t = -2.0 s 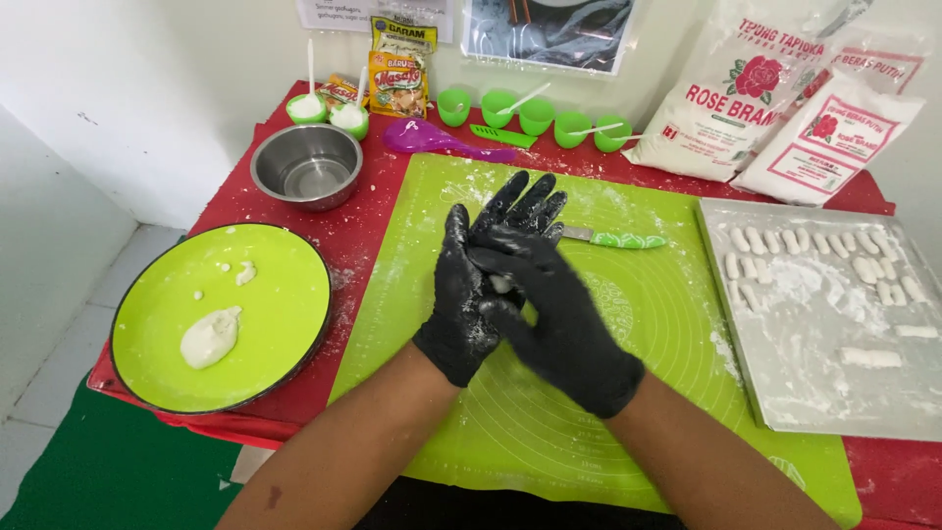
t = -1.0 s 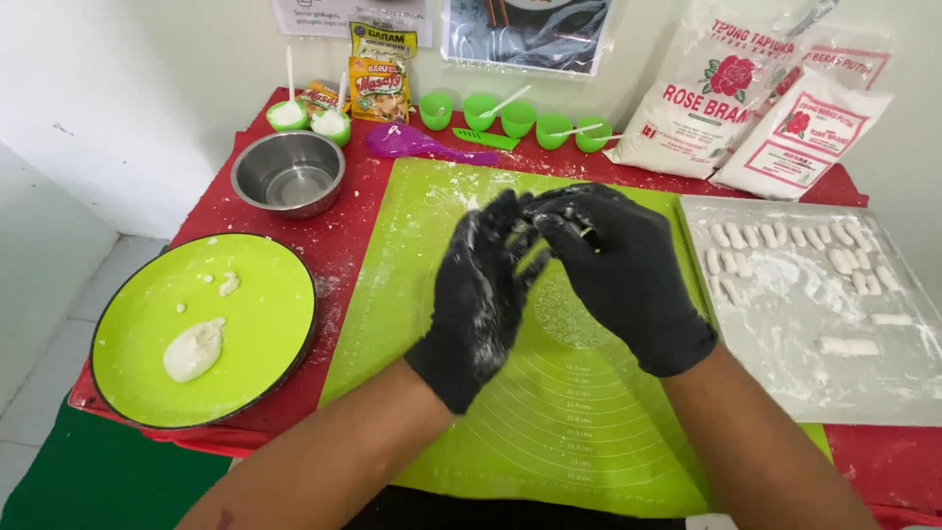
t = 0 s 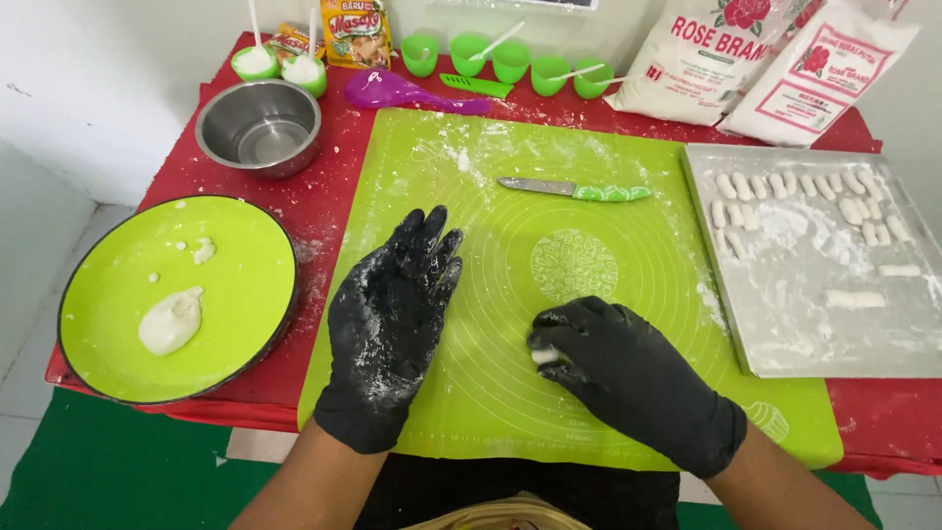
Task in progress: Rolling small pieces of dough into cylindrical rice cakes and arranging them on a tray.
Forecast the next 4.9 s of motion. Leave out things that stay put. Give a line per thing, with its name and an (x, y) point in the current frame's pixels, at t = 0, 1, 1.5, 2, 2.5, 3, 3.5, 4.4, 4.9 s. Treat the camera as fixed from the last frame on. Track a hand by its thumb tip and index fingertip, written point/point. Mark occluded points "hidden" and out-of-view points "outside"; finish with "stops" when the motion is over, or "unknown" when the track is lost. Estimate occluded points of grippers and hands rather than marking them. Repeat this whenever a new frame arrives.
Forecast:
small white dough piece: (545, 355) (441, 309) (385, 285) (377, 299) (380, 298) hidden hidden (490, 296) (502, 223)
knife with green patterned handle: (574, 190) (574, 190) (574, 190) (580, 159) (519, 113) (534, 112) stops
left hand: (381, 256)/(413, 215) (334, 249)/(340, 184) (378, 262)/(391, 217) (381, 277)/(387, 245) (390, 289)/(390, 245) (387, 262)/(410, 210) (434, 282)/(436, 219) (373, 244)/(396, 181) (454, 188)/(500, 172)
right hand: (542, 367)/(533, 347) (453, 340)/(420, 313) (579, 188)/(570, 155) (609, 166)/(591, 151) (517, 103)/(505, 93) (433, 360)/(403, 288) (488, 347)/(444, 303) (466, 305)/(462, 285) (485, 240)/(492, 206)

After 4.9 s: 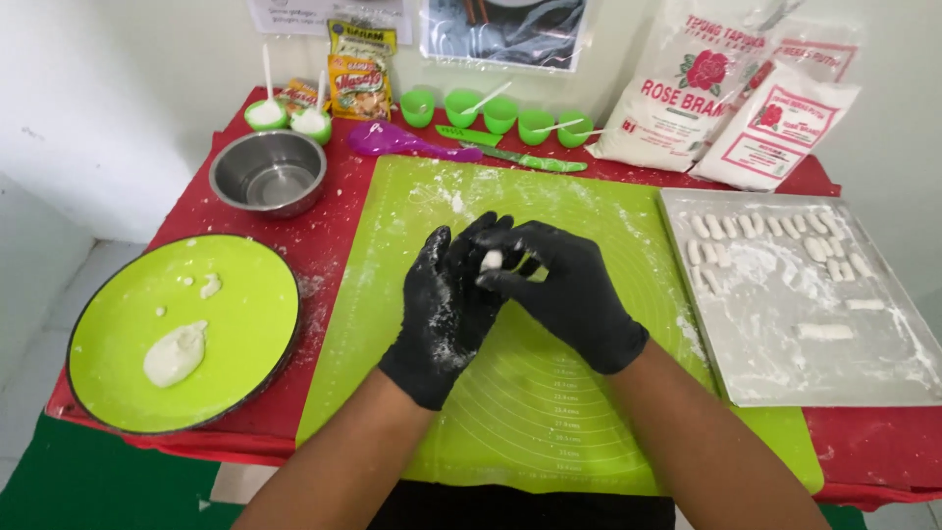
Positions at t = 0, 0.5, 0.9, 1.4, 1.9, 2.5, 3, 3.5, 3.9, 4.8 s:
small white dough piece: (492, 261) (493, 253) (494, 247) (495, 240) (448, 288) hidden hidden hidden hidden (461, 253)
left hand: (448, 228)/(491, 214) (449, 245)/(497, 237) (364, 236)/(404, 198) (439, 238)/(482, 227) (454, 237)/(490, 230) (466, 238)/(508, 230) (421, 224)/(469, 209) (405, 229)/(464, 193) (483, 253)/(527, 234) (420, 241)/(458, 212)
right hand: (477, 276)/(483, 246) (447, 294)/(424, 226) (433, 334)/(392, 280) (502, 249)/(502, 215) (497, 269)/(469, 223) (456, 306)/(424, 226) (453, 293)/(421, 226) (431, 328)/(429, 278) (498, 259)/(466, 184) (477, 254)/(475, 235)

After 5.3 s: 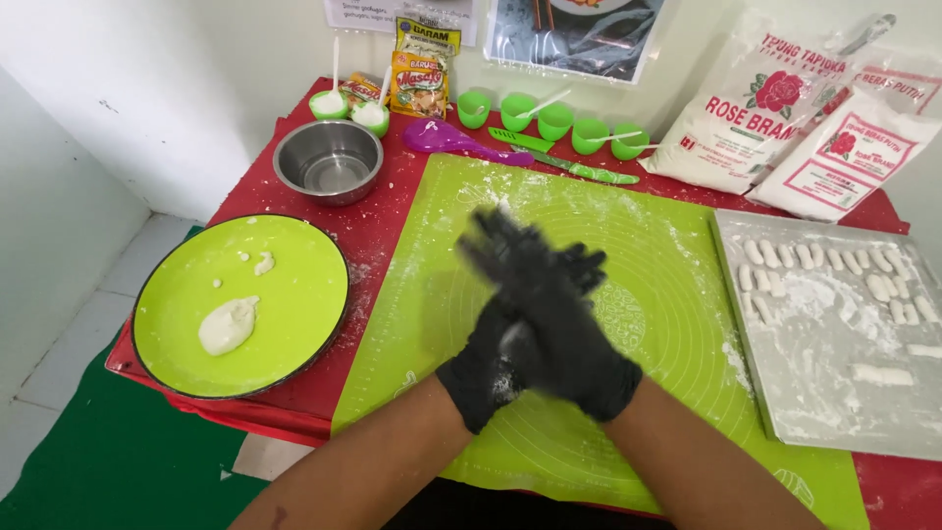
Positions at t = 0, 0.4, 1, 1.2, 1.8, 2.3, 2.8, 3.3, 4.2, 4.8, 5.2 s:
small white dough piece: (548, 259) (563, 257) (587, 253) (591, 258) (590, 310) (590, 310) (590, 310) (590, 310) (527, 269) (587, 324) hidden
left hand: (523, 258)/(563, 247) (419, 218)/(463, 197) (445, 235)/(478, 199) (448, 234)/(481, 199) (471, 253)/(504, 202) (488, 346)/(490, 296) (491, 355)/(497, 312) stops
right hand: (485, 320)/(456, 236) (483, 320)/(443, 265) (585, 253)/(574, 229) (570, 267)/(579, 234) (608, 264)/(591, 242) (588, 296)/(571, 281) (587, 315)/(559, 273) (618, 373)/(611, 307) (496, 190)/(481, 142) (615, 403)/(596, 328) (595, 387)/(585, 305)

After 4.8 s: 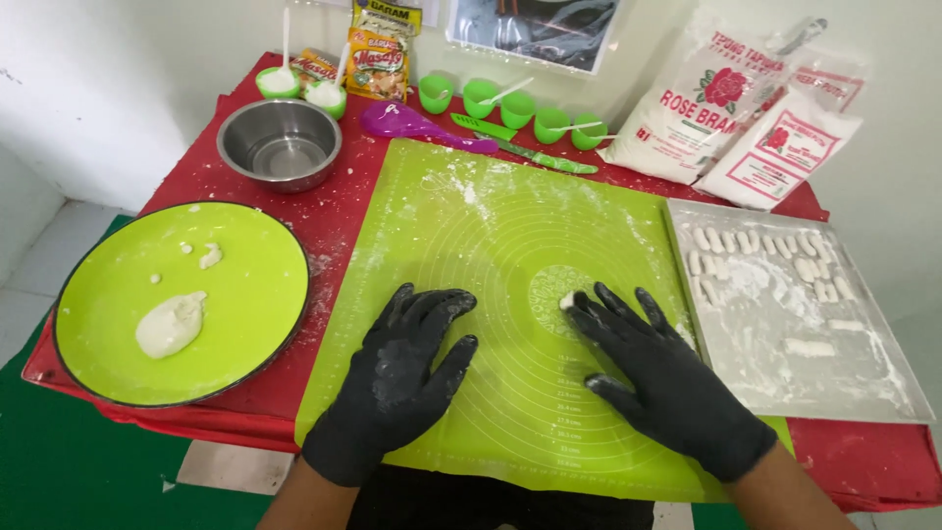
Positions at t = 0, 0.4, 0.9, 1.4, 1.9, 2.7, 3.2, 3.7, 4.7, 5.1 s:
right hand: (585, 380)/(567, 309) (566, 365)/(556, 288) (477, 247)/(464, 193) (482, 240)/(481, 180) (576, 391)/(571, 310) (474, 232)/(461, 179) (470, 225)/(474, 165) (581, 383)/(566, 307) (486, 251)/(484, 194) (509, 304)/(500, 234)

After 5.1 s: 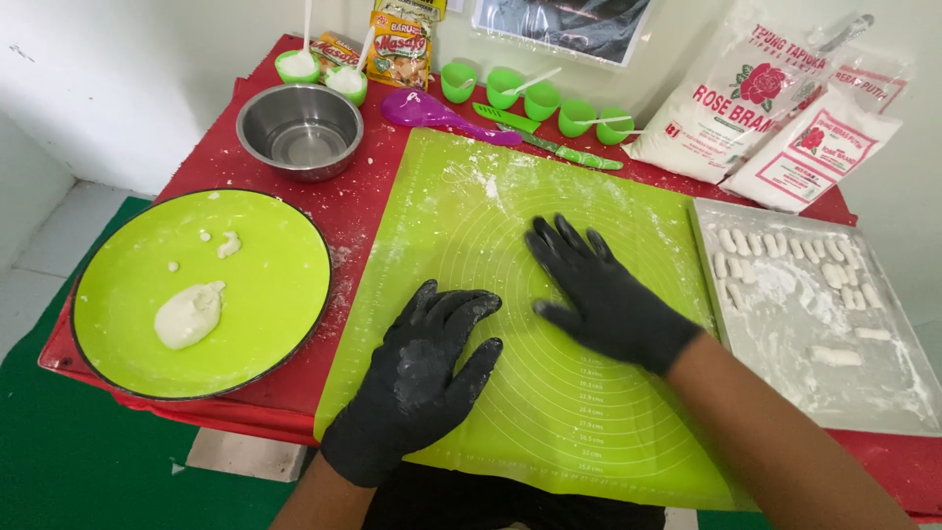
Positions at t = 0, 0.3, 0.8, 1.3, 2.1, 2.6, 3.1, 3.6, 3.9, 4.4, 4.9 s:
small white dough piece: hidden hidden hidden hidden (570, 311) (579, 325) (535, 270) (551, 282) (561, 291) (580, 306) (557, 280)
right hand: (533, 306)/(526, 233) (590, 404)/(579, 319) (555, 353)/(559, 268) (476, 194)/(458, 142) (584, 404)/(568, 318) (563, 368)/(570, 278) (478, 198)/(466, 147) (504, 262)/(496, 204) (566, 387)/(551, 303) (626, 354)/(619, 307) (530, 325)/(530, 246)

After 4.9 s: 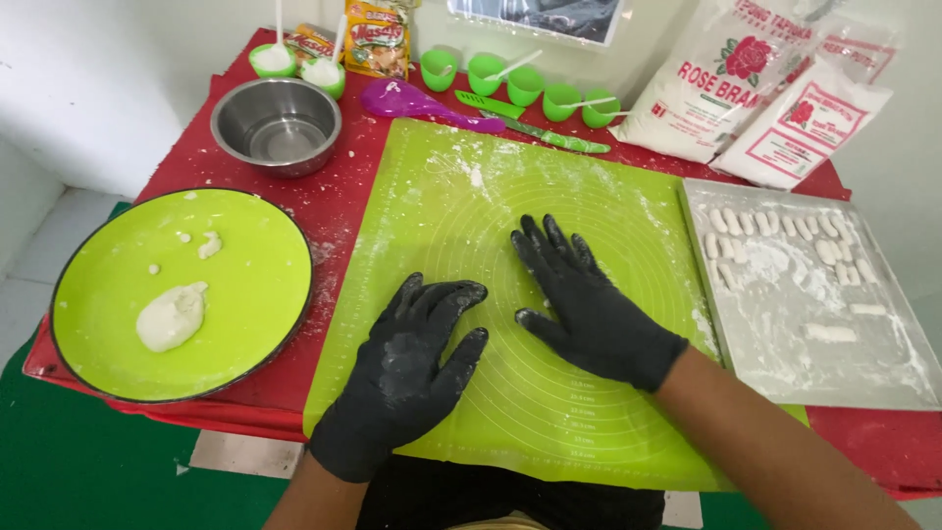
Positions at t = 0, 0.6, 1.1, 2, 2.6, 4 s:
small white dough piece: (542, 267) (514, 239) (524, 260) (542, 300) (565, 325) (622, 370)
right hand: (516, 314)/(514, 233) (447, 139)/(425, 86) (534, 341)/(518, 258) (555, 352)/(537, 283) (586, 358)/(560, 306) (624, 385)/(616, 369)

